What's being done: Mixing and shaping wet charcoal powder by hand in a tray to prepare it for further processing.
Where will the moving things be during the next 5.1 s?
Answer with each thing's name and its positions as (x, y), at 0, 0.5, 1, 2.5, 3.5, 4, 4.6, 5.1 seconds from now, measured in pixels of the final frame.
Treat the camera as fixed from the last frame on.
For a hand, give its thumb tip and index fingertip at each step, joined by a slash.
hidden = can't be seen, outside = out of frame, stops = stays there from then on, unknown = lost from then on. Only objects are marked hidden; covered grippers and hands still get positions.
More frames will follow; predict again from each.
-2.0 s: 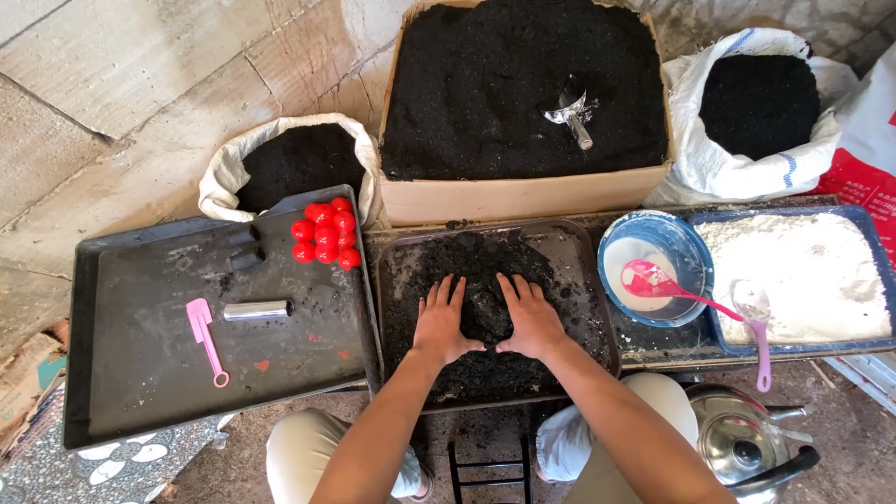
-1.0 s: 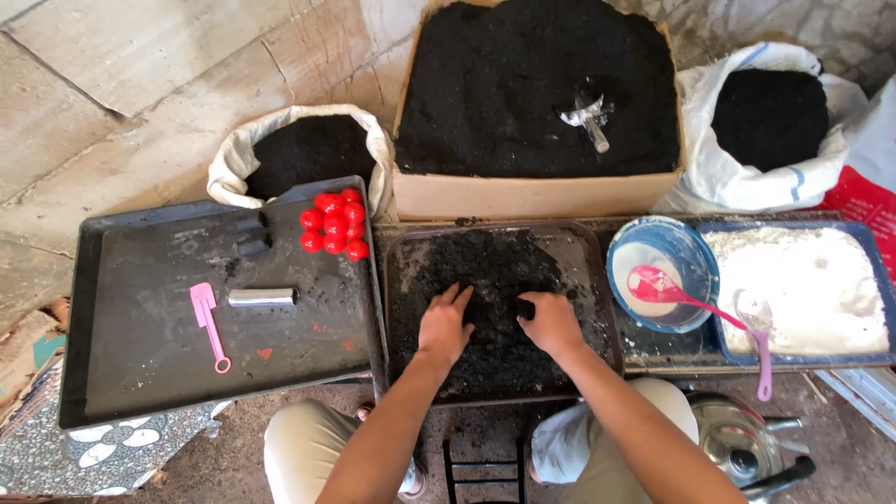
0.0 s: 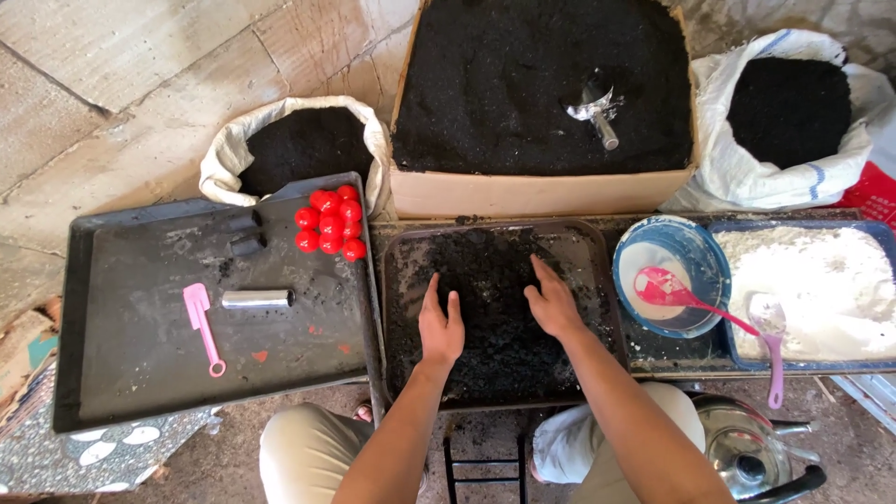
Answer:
left hand: (450, 292)/(435, 275) (456, 276)/(453, 265) (464, 271)/(467, 260) (455, 249)/(442, 237) (475, 238)/(474, 235) (489, 244)/(482, 234) (494, 244)/(501, 238) (488, 338)/(433, 312)
right hand: (531, 288)/(534, 255) (520, 294)/(525, 258) (522, 289)/(523, 260) (551, 279)/(546, 245) (493, 231)/(491, 223) (529, 251)/(527, 236) (519, 260)/(511, 237) (538, 253)/(529, 232)

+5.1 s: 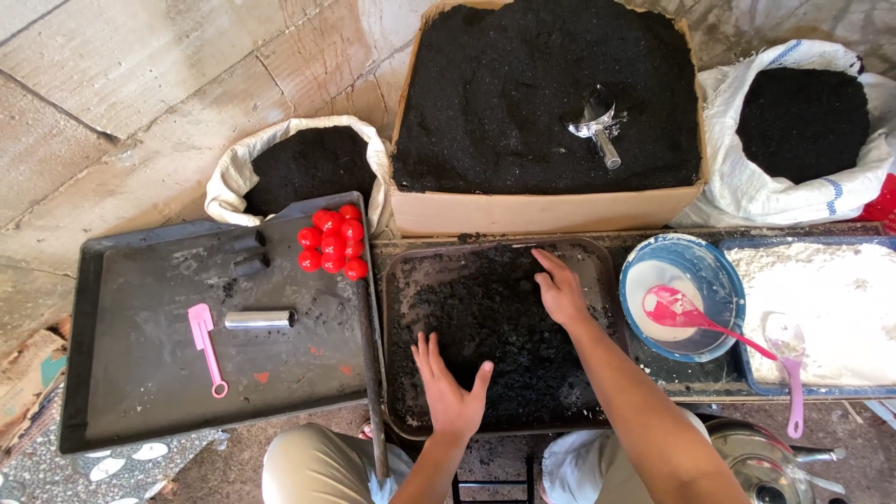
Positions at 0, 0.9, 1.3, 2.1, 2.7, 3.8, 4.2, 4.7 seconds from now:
left hand: (488, 363)/(433, 334) (519, 365)/(435, 328) (518, 365)/(435, 327) (517, 387)/(437, 326) (482, 337)/(449, 305) (472, 338)/(453, 305) (456, 297)/(431, 277) (475, 280)/(455, 265)
right hand: (541, 272)/(532, 250) (514, 294)/(498, 275) (497, 311)/(498, 292) (520, 341)/(521, 331) (530, 334)/(543, 305) (490, 336)/(490, 311) (529, 295)/(543, 270) (531, 281)/(532, 251)

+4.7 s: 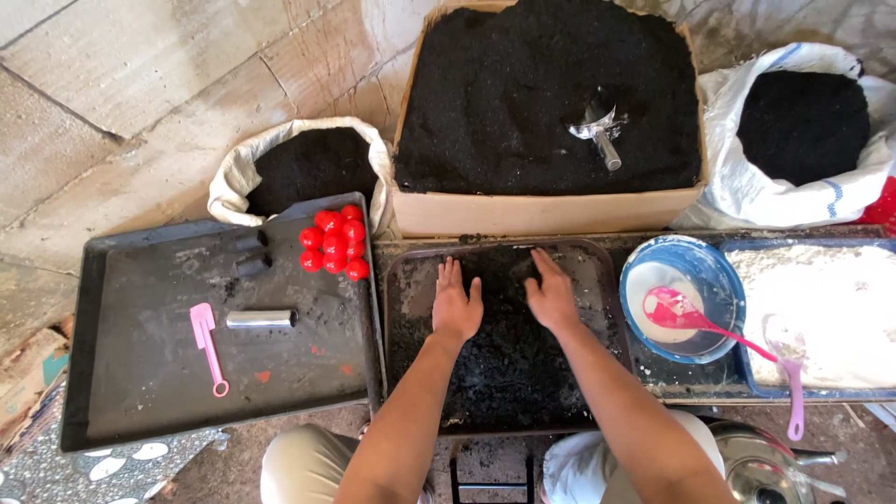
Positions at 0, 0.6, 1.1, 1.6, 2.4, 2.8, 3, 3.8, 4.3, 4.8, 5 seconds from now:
left hand: (476, 279)/(456, 264) (472, 289)/(458, 264) (466, 294)/(459, 264) (461, 276)/(457, 262) (467, 277)/(459, 263) (469, 277)/(461, 263) (472, 280)/(460, 265) (489, 413)/(474, 310) (493, 396)/(469, 305) (487, 343)/(449, 305) (479, 339)/(451, 305)
right hand: (531, 280)/(533, 251) (473, 263)/(489, 251) (480, 286)/(468, 265) (479, 297)/(472, 277) (494, 321)/(490, 298) (516, 338)/(507, 314) (539, 334)/(526, 311) (539, 407)/(531, 315) (532, 384)/(518, 305) (522, 341)/(539, 301) (514, 336)/(530, 300)

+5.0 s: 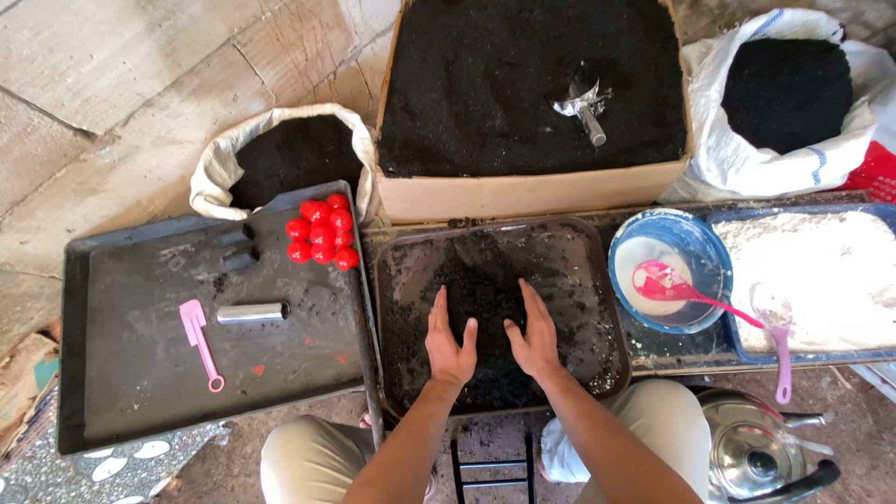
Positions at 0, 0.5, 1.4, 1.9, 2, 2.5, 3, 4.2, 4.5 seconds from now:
wet black charcoal mixture: (487, 325) (490, 323) (521, 312) (497, 321) stops
left hand: (472, 320)/(442, 289) (472, 307)/(450, 283) (540, 289)/(504, 262) (483, 299)/(476, 283) (473, 309)/(465, 287) (454, 284)/(454, 269) (466, 305)/(461, 282) (477, 316)/(454, 298) (516, 348)/(478, 273)
right hand: (507, 315)/(521, 279) (511, 313)/(514, 279) (563, 296)/(554, 292) (500, 300)/(507, 268) (482, 308)/(489, 277) (500, 307)/(485, 290) (483, 319)/(478, 293) (499, 302)/(496, 276) (496, 387)/(498, 292)

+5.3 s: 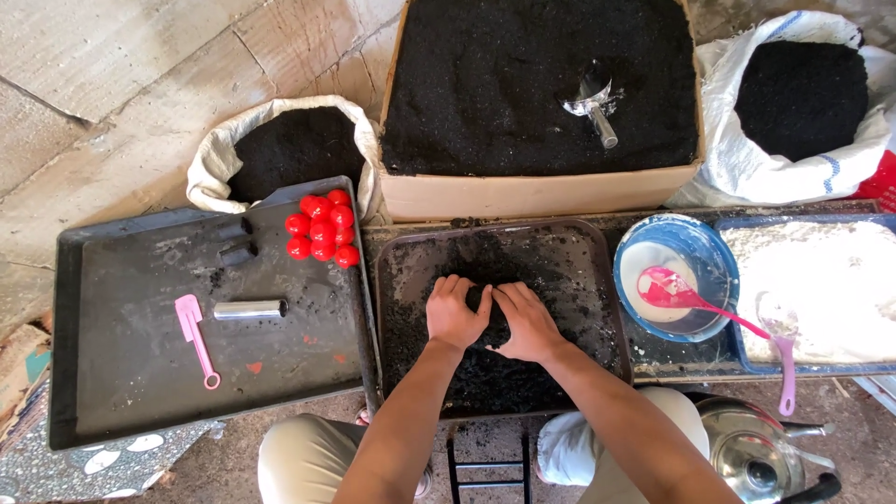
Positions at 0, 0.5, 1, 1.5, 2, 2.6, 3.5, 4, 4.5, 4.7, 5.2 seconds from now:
left hand: (490, 288)/(475, 292) (465, 274)/(459, 298) (470, 270)/(465, 297) (457, 296)/(454, 283) (521, 356)/(468, 274) (501, 325)/(477, 283) (495, 289)/(478, 279) (474, 312)/(471, 306) (455, 331)/(420, 318) (444, 339)/(423, 319) (502, 411)/(447, 324)
right hand: (490, 343)/(492, 293) (498, 330)/(497, 303) (511, 308)/(526, 287) (526, 312)/(526, 299) (495, 290)/(507, 259) (477, 297)/(489, 276) (523, 264)/(538, 290) (515, 313)/(517, 315) (552, 310)/(565, 280) (560, 320)/(576, 289) (545, 403)/(564, 304)

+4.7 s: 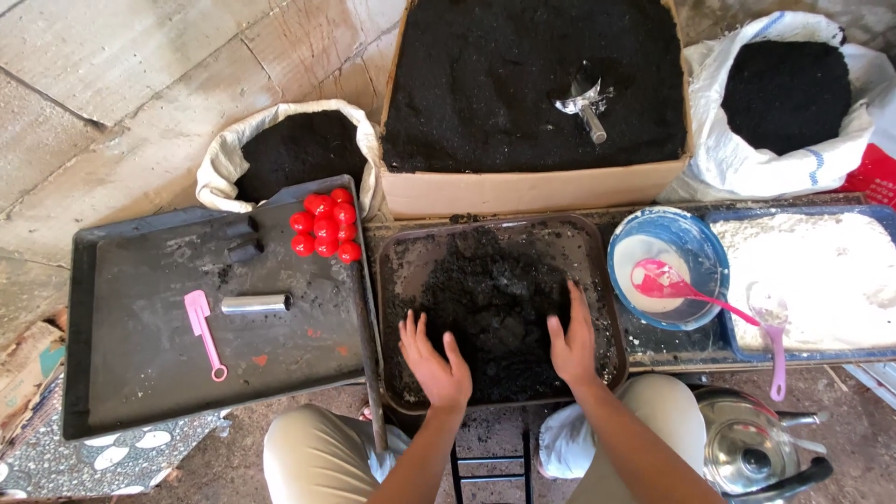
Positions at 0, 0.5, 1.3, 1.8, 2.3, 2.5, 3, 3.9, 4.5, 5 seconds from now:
left hand: (443, 332)/(423, 313) (499, 402)/(446, 317) (494, 378)/(473, 309) (486, 394)/(474, 312) (483, 360)/(479, 299) (471, 364)/(457, 310) (445, 332)/(405, 319) (455, 294)/(427, 268) (485, 260)/(465, 240) (507, 265)/(507, 249)
right hand: (555, 313)/(571, 283) (542, 395)/(560, 298) (522, 362)/(518, 311) (521, 392)/(513, 319) (530, 349)/(504, 296) (550, 343)/(530, 283) (544, 317)/(571, 288) (522, 296)/(539, 264) stops

